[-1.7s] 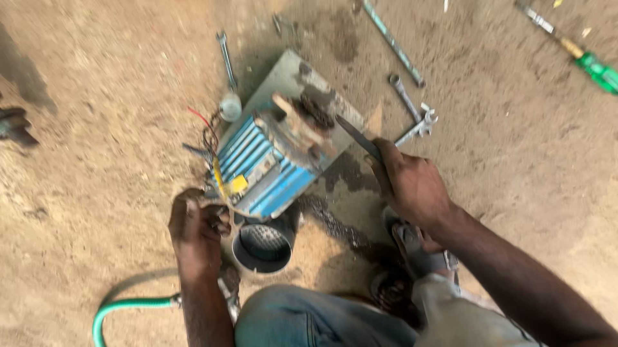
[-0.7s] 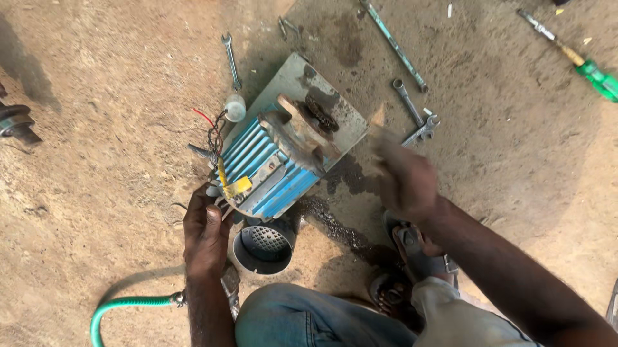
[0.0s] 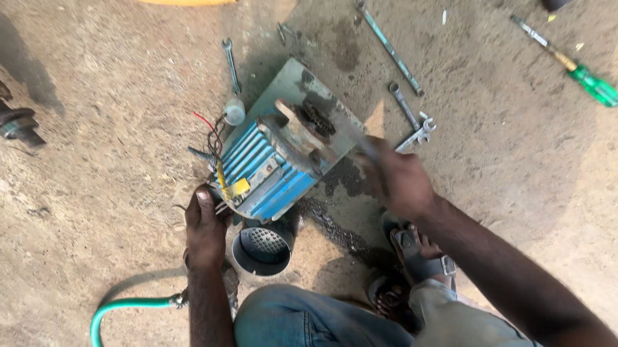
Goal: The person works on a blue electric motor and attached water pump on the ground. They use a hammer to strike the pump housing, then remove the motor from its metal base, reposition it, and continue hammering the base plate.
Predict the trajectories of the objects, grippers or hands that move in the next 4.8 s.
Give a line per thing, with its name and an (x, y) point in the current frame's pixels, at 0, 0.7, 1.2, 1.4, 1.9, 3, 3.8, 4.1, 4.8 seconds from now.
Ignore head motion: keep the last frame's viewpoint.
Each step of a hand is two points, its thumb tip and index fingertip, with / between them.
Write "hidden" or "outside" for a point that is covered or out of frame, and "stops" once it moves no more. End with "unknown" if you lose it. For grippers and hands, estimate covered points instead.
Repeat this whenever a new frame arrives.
flat metal bar: (371, 156) (354, 141) (389, 139) (358, 140) (367, 138) (398, 140) (382, 143) (359, 142) (360, 146)
left hand: (200, 191)/(220, 183) (220, 193)/(220, 178) (224, 195)/(224, 178) (228, 192)/(224, 174) (230, 202)/(224, 180) (235, 203)/(238, 196) (235, 204)/(238, 198) (240, 205)/(243, 194) (246, 214)/(251, 199)
right hand: (376, 160)/(371, 151) (370, 164)/(366, 145) (375, 156)/(379, 135) (370, 167)/(370, 143) (371, 160)/(375, 136) (397, 164)/(403, 139) (377, 169)/(383, 141) (368, 160)/(368, 141) (370, 157)/(368, 140)

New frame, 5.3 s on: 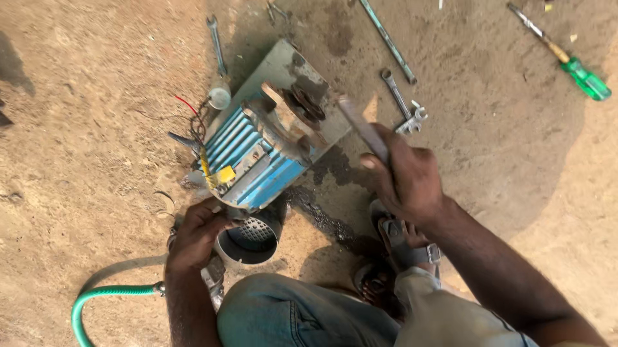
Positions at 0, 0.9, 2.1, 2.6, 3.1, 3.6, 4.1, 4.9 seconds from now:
flat metal bar: (368, 135) (408, 146) (359, 134) (367, 134) (384, 146) (372, 143) (345, 137) (350, 137)
left hand: (236, 221)/(242, 210) (227, 226)/(229, 210) (203, 185)/(191, 175) (204, 196)/(197, 177) (220, 198)/(219, 184) (228, 205)/(229, 190) (230, 207)/(233, 189) (237, 212)/(239, 192)
right hand: (373, 160)/(373, 142) (387, 168)/(391, 146) (374, 163)/(378, 139) (386, 169)/(388, 152) (383, 167)/(387, 142) (380, 162)/(379, 149) (363, 156)/(362, 136) (362, 153)/(362, 134)

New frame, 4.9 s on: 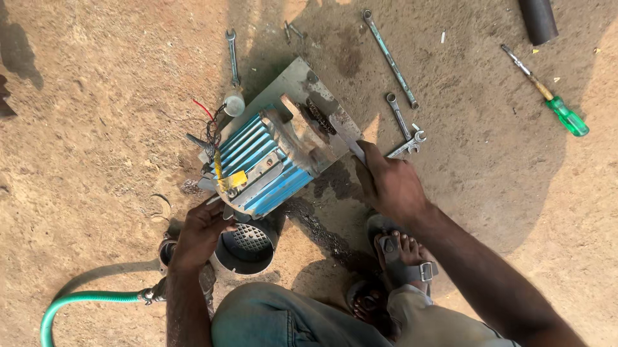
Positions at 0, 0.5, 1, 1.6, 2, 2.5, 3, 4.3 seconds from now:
flat metal bar: (355, 148) (361, 150) (364, 147) (394, 164) (441, 148) (441, 148) (441, 148) (383, 164)
blue electric motor with fan and impeller: (264, 165) (266, 171) (253, 162) (263, 171) (257, 174) (256, 172) (245, 174) (258, 167)
left hand: (233, 217)/(237, 197) (232, 223)/(236, 197) (225, 228)/(231, 212) (221, 209)/(201, 173) (214, 204)/(216, 181) (217, 207)/(219, 186) (217, 204)/(216, 189) (231, 212)/(214, 178)
right hand: (362, 165)/(362, 148) (362, 170)/(364, 148) (363, 177)/(365, 157) (387, 188)/(395, 177) (332, 147)/(335, 99) (323, 141)/(311, 98) (375, 130)/(386, 82) (373, 193)/(387, 188)

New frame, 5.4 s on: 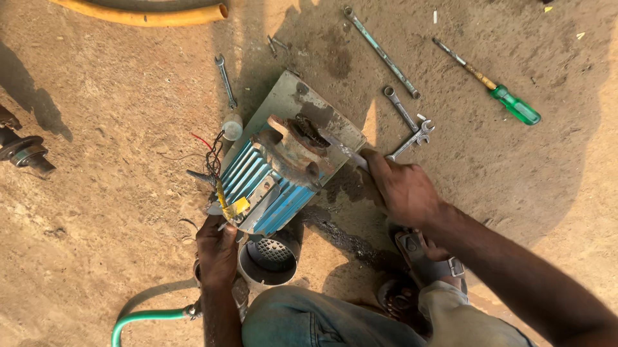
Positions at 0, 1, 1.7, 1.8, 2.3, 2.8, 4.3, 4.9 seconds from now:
flat metal bar: (353, 156) (420, 197) (390, 173) (344, 159) (346, 152) (377, 160) (321, 161) (386, 177)
left hand: (231, 225)/(233, 205) (236, 230)/(233, 209) (245, 231)/(223, 198) (245, 230)/(222, 197) (245, 225)/(229, 197) (242, 228)/(234, 207) (240, 222)/(244, 219) (240, 222)/(245, 225)
right hand: (368, 168)/(368, 155) (377, 180)/(377, 165) (367, 166)/(372, 147) (361, 165)/(363, 146) (363, 160)/(368, 149) (364, 161)/(366, 150) (362, 166)/(363, 146) (376, 173)/(374, 148)

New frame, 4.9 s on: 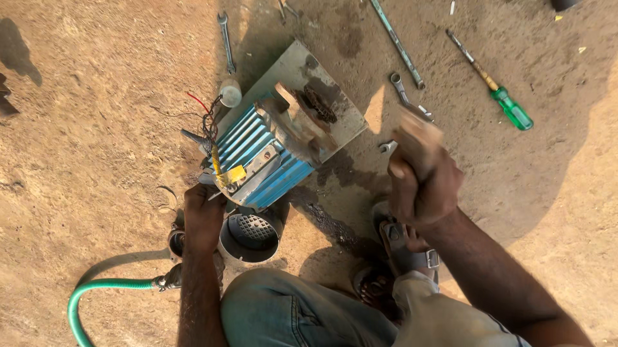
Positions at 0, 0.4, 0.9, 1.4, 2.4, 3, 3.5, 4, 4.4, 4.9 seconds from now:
flat metal bar: (418, 145) (416, 160) (399, 134) (400, 127) (348, 130) (428, 148) (363, 124) (379, 124) (373, 126) (367, 131)
left hand: (227, 195)/(231, 199) (227, 193)/(234, 188) (223, 190)/(235, 182) (229, 204)/(233, 189) (229, 202)/(236, 190) (227, 208)/(231, 193) (200, 196)/(235, 188) (191, 192)/(233, 197) (192, 186)/(227, 192) (223, 195)/(223, 193)
right hand: (380, 154)/(382, 129) (375, 153)/(380, 128) (391, 152)/(395, 130) (397, 155)/(400, 134) (371, 146)/(368, 127) (386, 154)/(391, 122) (375, 157)/(379, 130) (383, 154)/(382, 133) (376, 149)/(375, 130) (372, 157)/(378, 131)

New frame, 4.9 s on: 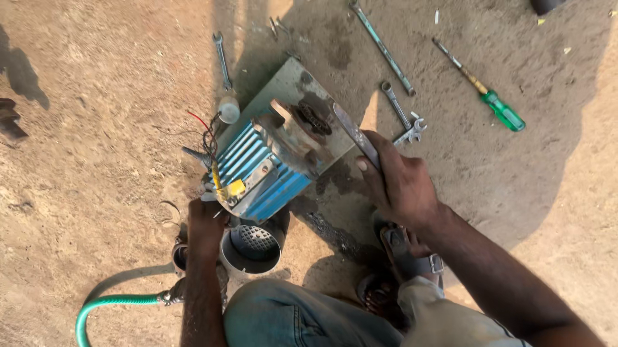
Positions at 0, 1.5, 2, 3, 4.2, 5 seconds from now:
flat metal bar: (359, 138) (348, 137) (433, 168) (367, 153) (430, 147) (424, 172)
left hand: (225, 204)/(226, 203) (233, 199)/(237, 193) (239, 212)/(246, 209) (242, 212)/(247, 208) (241, 222)/(248, 215) (228, 218)/(233, 222)
right hand: (366, 163)/(370, 137) (367, 150)/(364, 133) (384, 170)/(391, 140) (364, 163)/(366, 141) (382, 162)/(380, 140) (385, 177)/(388, 147)

